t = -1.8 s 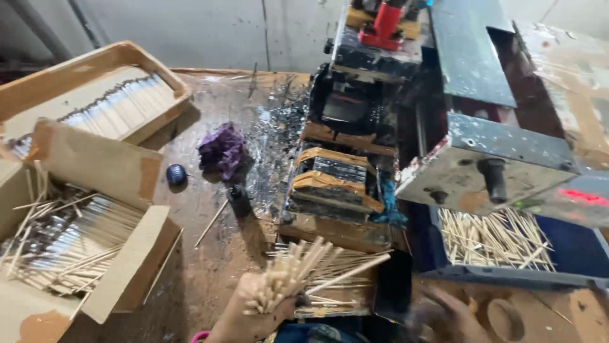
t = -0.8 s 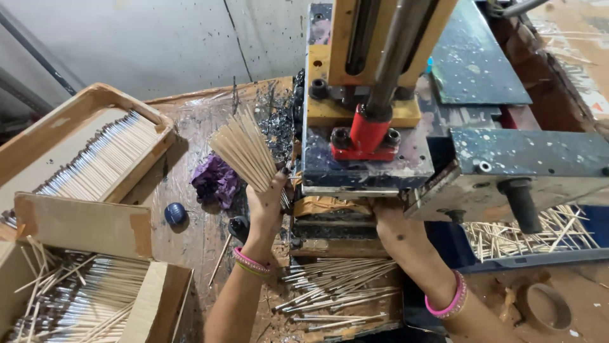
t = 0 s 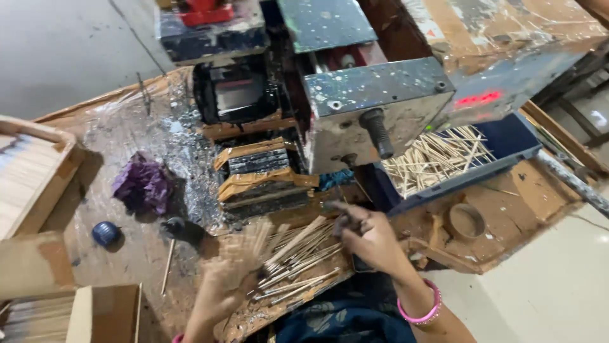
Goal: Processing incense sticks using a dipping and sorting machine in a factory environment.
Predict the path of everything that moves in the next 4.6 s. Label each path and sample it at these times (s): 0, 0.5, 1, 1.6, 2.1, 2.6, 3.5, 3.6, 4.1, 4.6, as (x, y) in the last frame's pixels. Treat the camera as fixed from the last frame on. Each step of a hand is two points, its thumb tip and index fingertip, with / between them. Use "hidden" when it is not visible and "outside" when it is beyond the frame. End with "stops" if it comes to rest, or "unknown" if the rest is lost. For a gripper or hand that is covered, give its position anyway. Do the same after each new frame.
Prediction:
bundle of wooden sticks: (240, 255) (177, 147) (195, 142) (154, 269) (252, 213) (190, 140) (183, 296) (223, 287) (161, 154) (182, 150)
single wooden stick: hidden hidden hidden hidden hidden hidden (222, 259) (279, 253) (249, 173) hidden
left hand: (249, 276)/(251, 260) (216, 166)/(215, 164) (228, 160)/(226, 158) (202, 271)/(196, 266) (257, 240)/(258, 236) (227, 161)/(229, 158) (223, 287)/(208, 276) (252, 280)/(251, 279) (210, 177)/(207, 175) (215, 168)/(213, 162)
right hand: (348, 227)/(345, 202) (312, 169)/(292, 156) (322, 172)/(318, 161) (401, 198)/(405, 181) (319, 210)/(311, 194) (313, 170)/(294, 153) (391, 209)/(398, 191) (354, 236)/(351, 212) (305, 181)/(286, 169) (316, 177)/(316, 173)

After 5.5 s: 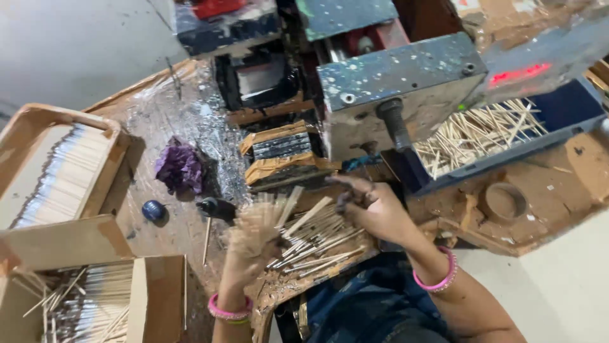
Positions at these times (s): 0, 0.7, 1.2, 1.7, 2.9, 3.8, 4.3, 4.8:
bundle of wooden sticks: (257, 226) (195, 135) (195, 155) (276, 221) (193, 137) (212, 170) (210, 126) (211, 144)
single wooden stick: hidden hidden hidden hidden hidden (286, 179) (284, 158) (283, 133)
left hand: (272, 241)/(269, 226) (234, 149)/(235, 151) (231, 163)/(230, 159) (278, 235)/(276, 219) (229, 149)/(231, 152) (244, 188)/(243, 183) (246, 141)/(248, 143) (247, 163)/(246, 161)
right hand: (350, 202)/(342, 176) (324, 153)/(317, 141) (330, 144)/(332, 128) (357, 199)/(349, 178) (333, 147)/(321, 130) (329, 169)/(320, 161) (338, 149)/(326, 134) (347, 144)/(338, 132)

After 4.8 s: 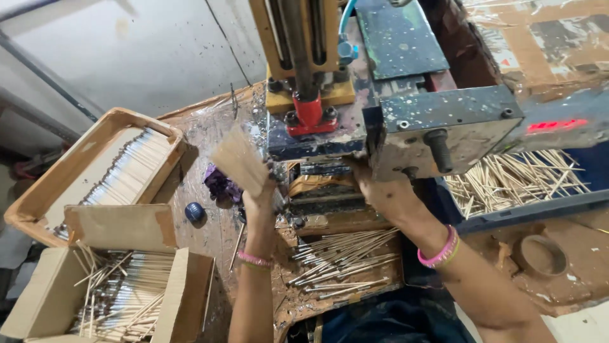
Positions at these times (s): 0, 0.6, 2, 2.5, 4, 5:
bundle of wooden sticks: (242, 164) (301, 222) (218, 204) (283, 212) (226, 277) (237, 143)
left hand: (271, 183)/(270, 182) (304, 245)/(306, 237) (244, 221)/(239, 219) (296, 236)/(297, 223) (267, 266)/(266, 263) (267, 159)/(269, 162)
right hand: (366, 175)/(359, 164) (364, 217)/(356, 208) (404, 187)/(408, 185) (367, 213)/(360, 205) (445, 206)/(451, 194) (355, 176)/(344, 155)

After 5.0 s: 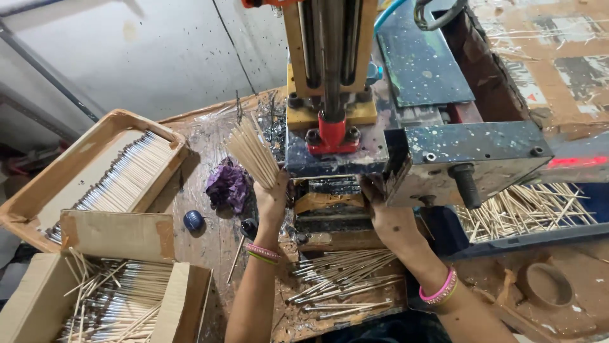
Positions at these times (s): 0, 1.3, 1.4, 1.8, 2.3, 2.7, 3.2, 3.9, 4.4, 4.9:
bundle of wooden sticks: (254, 154) (244, 185) (244, 162) (256, 157) (246, 186) (285, 241) (251, 153) (261, 156) (243, 236) (295, 206)
single wooden stick: hidden (317, 203) (314, 182) (319, 182) (324, 183) hidden hidden hidden hidden hidden
single wooden stick: hidden hidden hidden hidden hidden (328, 241) (319, 176) hidden hidden hidden
single wooden stick: hidden hidden hidden hidden hidden hidden hidden hidden (274, 228) (336, 210)
left hand: (283, 172)/(285, 176) (276, 203)/(276, 201) (274, 183)/(274, 184) (287, 174)/(286, 175) (274, 202)/(269, 202) (298, 264)/(305, 249) (280, 175)/(282, 179) (287, 172)/(289, 178) (276, 251)/(276, 243) (307, 229)/(308, 226)
right hand: (373, 198)/(364, 177) (372, 208)/(354, 196) (369, 192)/(347, 177) (373, 197)/(358, 176) (395, 208)/(401, 209) (417, 244)/(416, 224) (367, 189)/(351, 174) (378, 187)/(375, 175) (467, 231)/(471, 213) (369, 213)/(361, 198)

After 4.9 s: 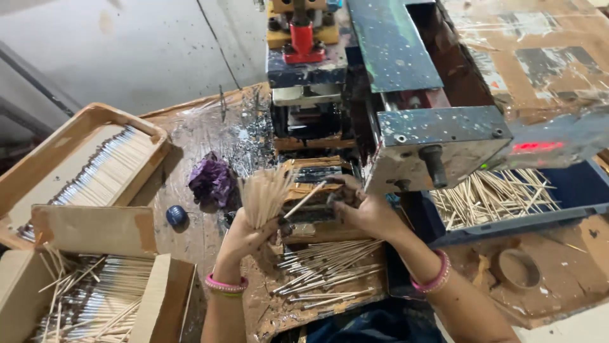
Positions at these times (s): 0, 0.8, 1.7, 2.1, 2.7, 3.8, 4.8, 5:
bundle of wooden sticks: (265, 198) (236, 143) (268, 229) (228, 143) (235, 157) (239, 142) (237, 282) (238, 269)
single wooden stick: hidden hidden (319, 230) (295, 162) hidden hidden hidden hidden
single wooden stick: hidden hidden hidden hidden hidden (300, 165) (404, 202) hidden
left hand: (277, 221)/(278, 218) (264, 164)/(263, 166) (280, 247)/(282, 243) (258, 162)/(259, 166) (261, 175)/(264, 177) (265, 163)/(269, 169) (268, 270)/(270, 262) (277, 268)/(281, 262)
right hand: (335, 201)/(327, 187) (346, 181)/(344, 178) (347, 221)/(341, 215) (342, 168)/(330, 156) (353, 171)/(346, 159) (347, 175)/(328, 161) (415, 197)/(419, 191) (416, 219)/(423, 198)

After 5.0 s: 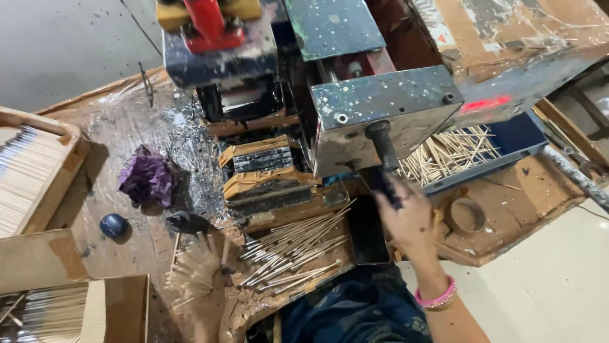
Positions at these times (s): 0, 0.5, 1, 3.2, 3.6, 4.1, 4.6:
bundle of wooden sticks: (195, 272) (146, 160) (164, 139) (180, 161) (151, 255) (159, 197) (182, 142)
single wooden stick: (226, 252) (237, 170) hidden hidden hidden hidden hidden
single wooden stick: hidden hidden hidden hidden (199, 223) (248, 209) hidden
left hand: (239, 263)/(242, 256) (193, 173)/(196, 176) (204, 152)/(208, 158) (201, 163)/(205, 168) (204, 255)/(203, 249) (207, 217)/(209, 211) (216, 163)/(222, 166)
right hand: (375, 197)/(381, 175) (299, 174)/(273, 163) (303, 163)/(283, 142) (334, 149)/(324, 144) (405, 188)/(401, 181) (298, 205)/(282, 196) (308, 179)/(299, 160)

